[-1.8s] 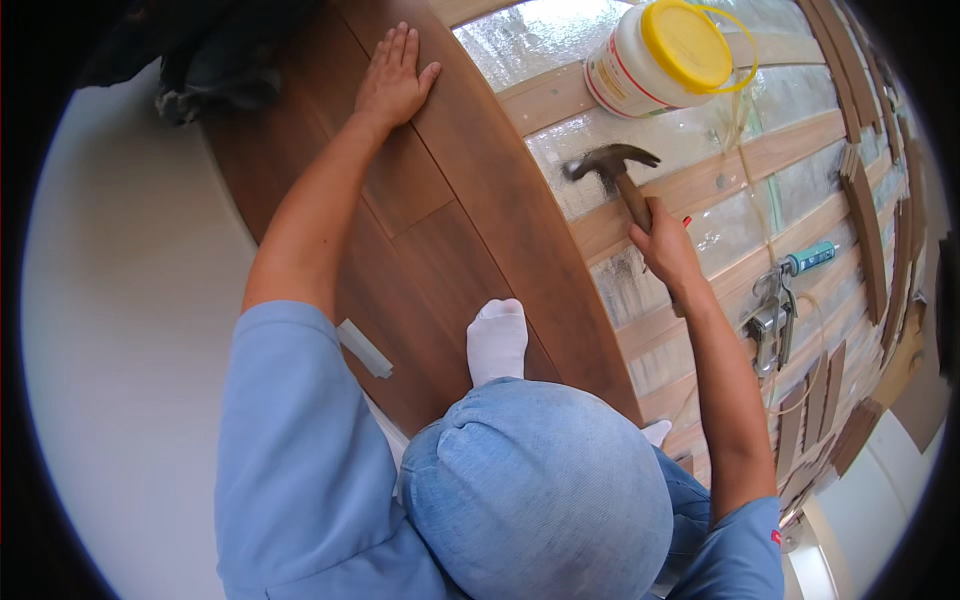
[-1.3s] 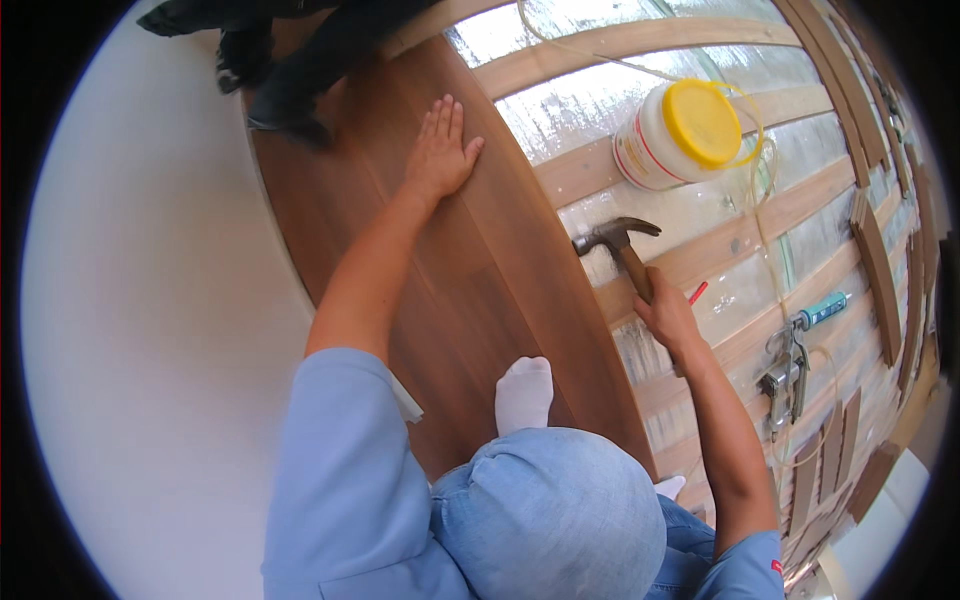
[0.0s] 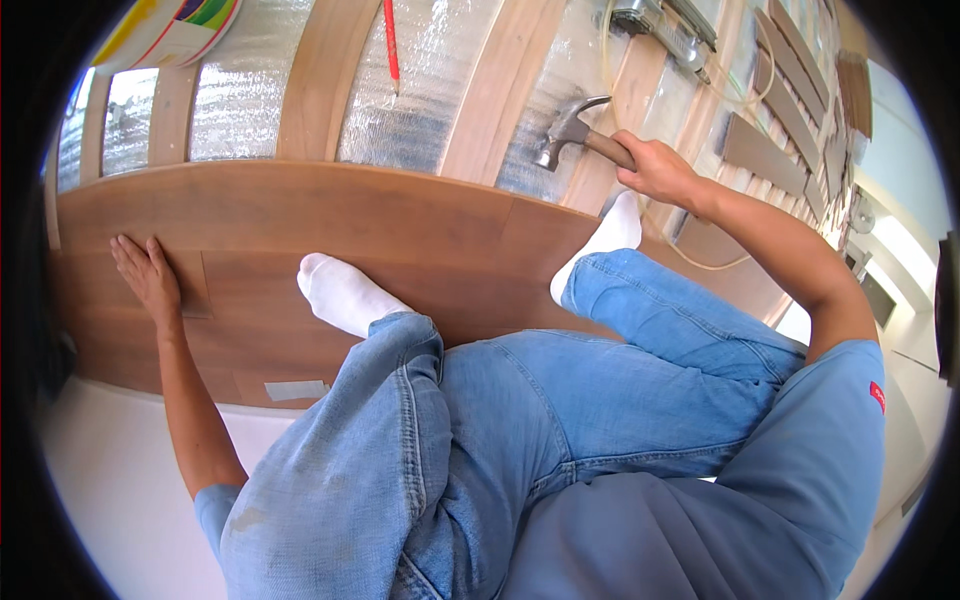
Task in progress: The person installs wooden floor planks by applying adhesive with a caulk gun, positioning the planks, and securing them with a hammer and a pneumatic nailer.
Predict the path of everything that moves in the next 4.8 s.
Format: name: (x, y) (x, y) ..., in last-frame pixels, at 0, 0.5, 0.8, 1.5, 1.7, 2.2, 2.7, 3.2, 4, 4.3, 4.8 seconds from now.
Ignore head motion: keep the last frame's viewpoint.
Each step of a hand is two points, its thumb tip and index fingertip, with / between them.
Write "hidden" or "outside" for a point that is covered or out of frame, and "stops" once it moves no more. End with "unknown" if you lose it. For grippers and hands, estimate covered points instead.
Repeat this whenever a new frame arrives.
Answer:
claw hammer with wooden handle: (597, 142) (585, 164) (607, 152) (76, 196) hidden hidden hidden (54, 261) hidden hidden outside
left hand: (152, 239)/(121, 233) (154, 233)/(123, 228) (164, 226)/(133, 221) (132, 241)/(109, 241) (125, 239)/(102, 240) (133, 251)/(109, 244) (133, 249)/(108, 241) (134, 247)/(109, 240) (132, 248)/(112, 236) (131, 255)/(109, 244) (164, 242)/(125, 245)
right hand: (622, 175)/(613, 144) (611, 193)/(602, 163) (631, 176)/(625, 147) (200, 97)/(217, 62) unknown

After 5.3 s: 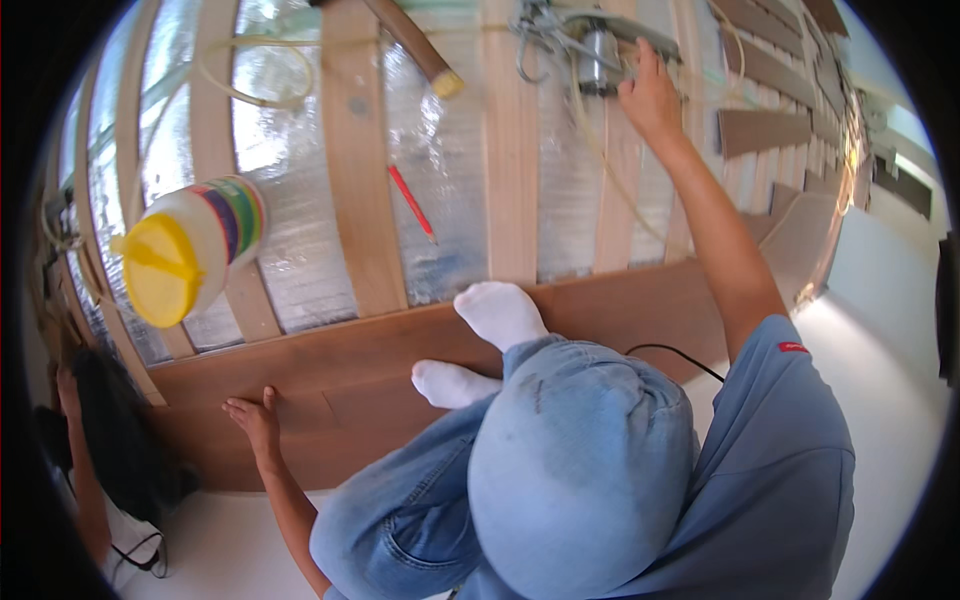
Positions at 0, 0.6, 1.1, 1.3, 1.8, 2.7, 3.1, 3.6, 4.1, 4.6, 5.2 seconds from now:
silver pneumatic nailer: (612, 51) (606, 70) (706, 130) (765, 187) (558, 289) (546, 302) (559, 294) (561, 283) (608, 240) (694, 224) (630, 213)
left hand: (269, 390)/(228, 399) (261, 395)/(220, 403) (244, 374)/(220, 373) (236, 322)/(223, 307) (238, 312)/(223, 299) (236, 311)/(223, 294) (238, 311)/(223, 296) (235, 314)/(220, 299) (249, 302)/(234, 290) (457, 296)/(460, 258) (438, 270)/(438, 272)
right hand: (632, 71)/(644, 35) (634, 73)/(623, 24) (730, 166)/(727, 134) (774, 205)/(773, 208) (564, 312)/(549, 298) (550, 317)/(539, 313) (563, 305)/(565, 316) (566, 296)/(572, 310) (606, 256)/(606, 274) (622, 222)/(627, 242) (589, 190)/(575, 175)

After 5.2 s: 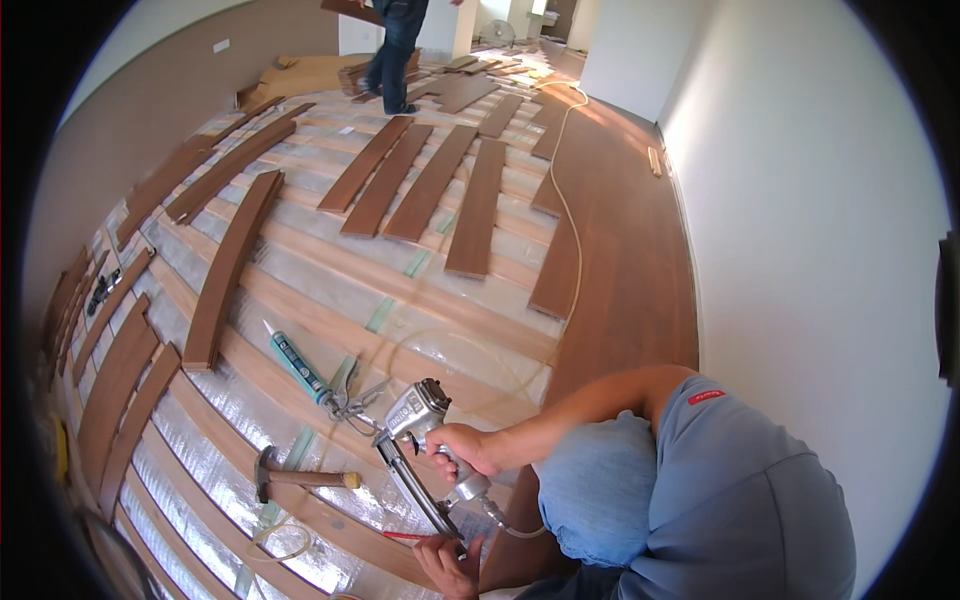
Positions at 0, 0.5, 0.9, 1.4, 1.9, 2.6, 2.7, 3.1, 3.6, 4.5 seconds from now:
silver pneumatic nailer: (427, 447) (349, 410) (380, 470) (406, 455) (416, 439) (415, 413) stops
left hand: (455, 542)/(452, 544) (458, 547)/(452, 549) outside outside outside outside outside unknown
right hand: (425, 449)/(417, 450) (390, 366)/(407, 370) (423, 423)/(372, 409) (446, 423)/(398, 423) (436, 396)/(403, 385) (509, 300)/(508, 309) (601, 327)/(602, 337) (764, 193)/(758, 204) (851, 264)/(839, 269) (792, 186)/(787, 191)

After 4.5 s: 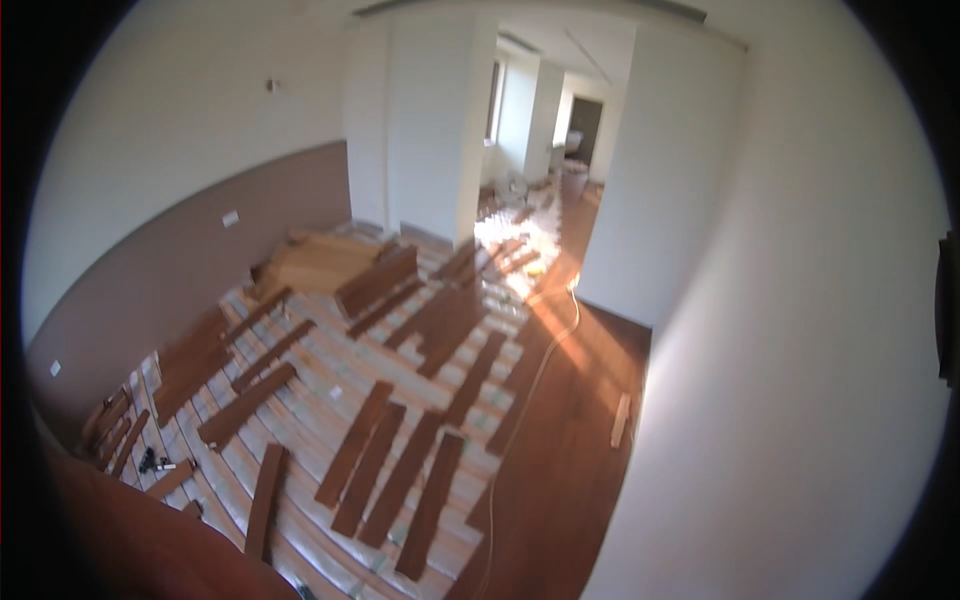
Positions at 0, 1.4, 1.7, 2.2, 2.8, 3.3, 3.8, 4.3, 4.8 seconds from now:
left hand: outside/(398, 573) (532, 401)/(527, 406) (536, 371)/(533, 377) (561, 332)/(558, 337) (563, 300)/(560, 303) (546, 275)/(544, 280) (538, 293)/(531, 303) (557, 291)/(548, 302) (556, 291)/(549, 301)
right hand: outside (564, 303)/(555, 309) (579, 237)/(573, 252) (577, 207)/(573, 215) (574, 198)/(572, 205) (550, 196)/(546, 200) (562, 291)/(563, 295) (557, 304)/(563, 305) (553, 302)/(560, 301)

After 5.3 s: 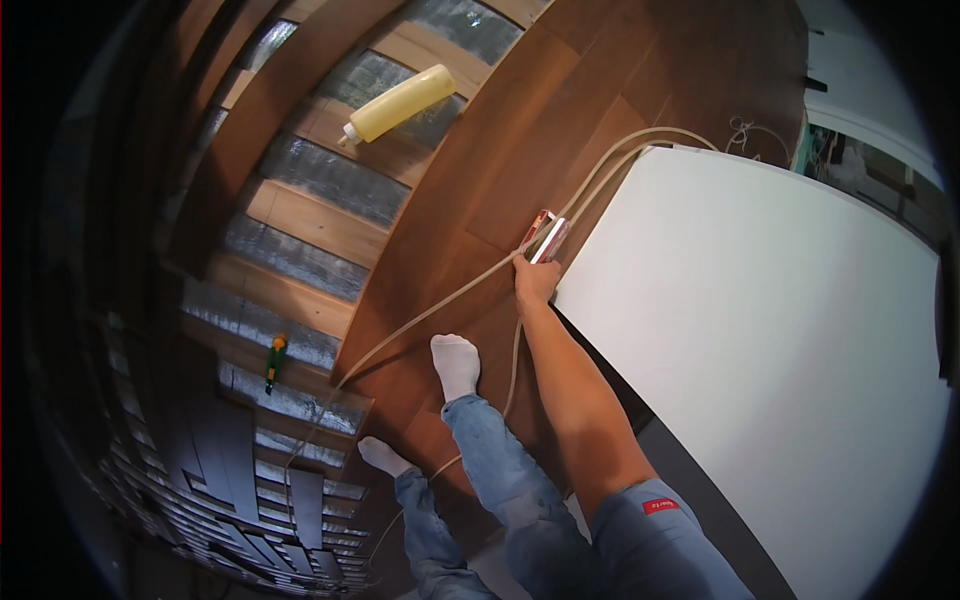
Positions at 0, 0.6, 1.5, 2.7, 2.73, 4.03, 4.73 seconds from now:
red and yellow box of nails: (545, 238) (563, 328) (531, 377) outside outside outside outside
long beige air hose: (513, 375) (587, 269) (596, 379) (553, 512) (360, 538) stops
left hand: outside (550, 345)/(535, 324) (529, 372)/(521, 341) outside outside outside outside
right hand: (514, 253)/(546, 262) (537, 348)/(565, 336) (601, 407)/(612, 383) outside/(568, 588) outside/(561, 594) outside outside

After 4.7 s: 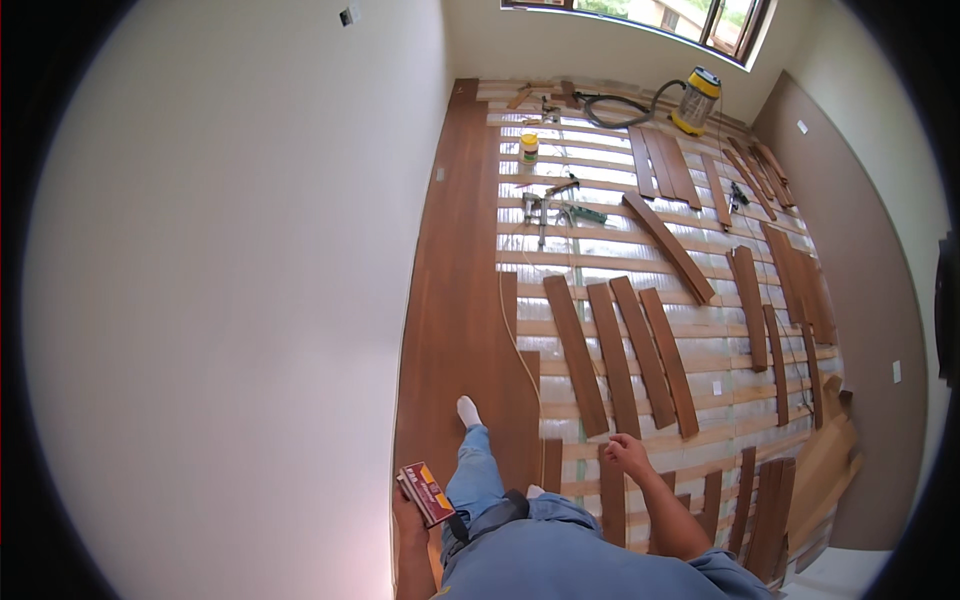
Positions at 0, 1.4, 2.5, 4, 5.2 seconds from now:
silver pneumatic nailer: (535, 213) (535, 213) (535, 213) (535, 213) (546, 192)
red and yellow box of nails: (426, 493) (420, 152) (453, 72) (567, 149) (567, 148)
left hand: (412, 485)/(415, 475) (424, 148)/(420, 145) (458, 70)/(455, 70) (566, 151)/(569, 150) (570, 140)/(568, 141)
right hand: (612, 445)/(609, 441) (564, 227)/(562, 232) (526, 109)/(526, 114) (536, 201)/(541, 203) (537, 190)/(544, 199)

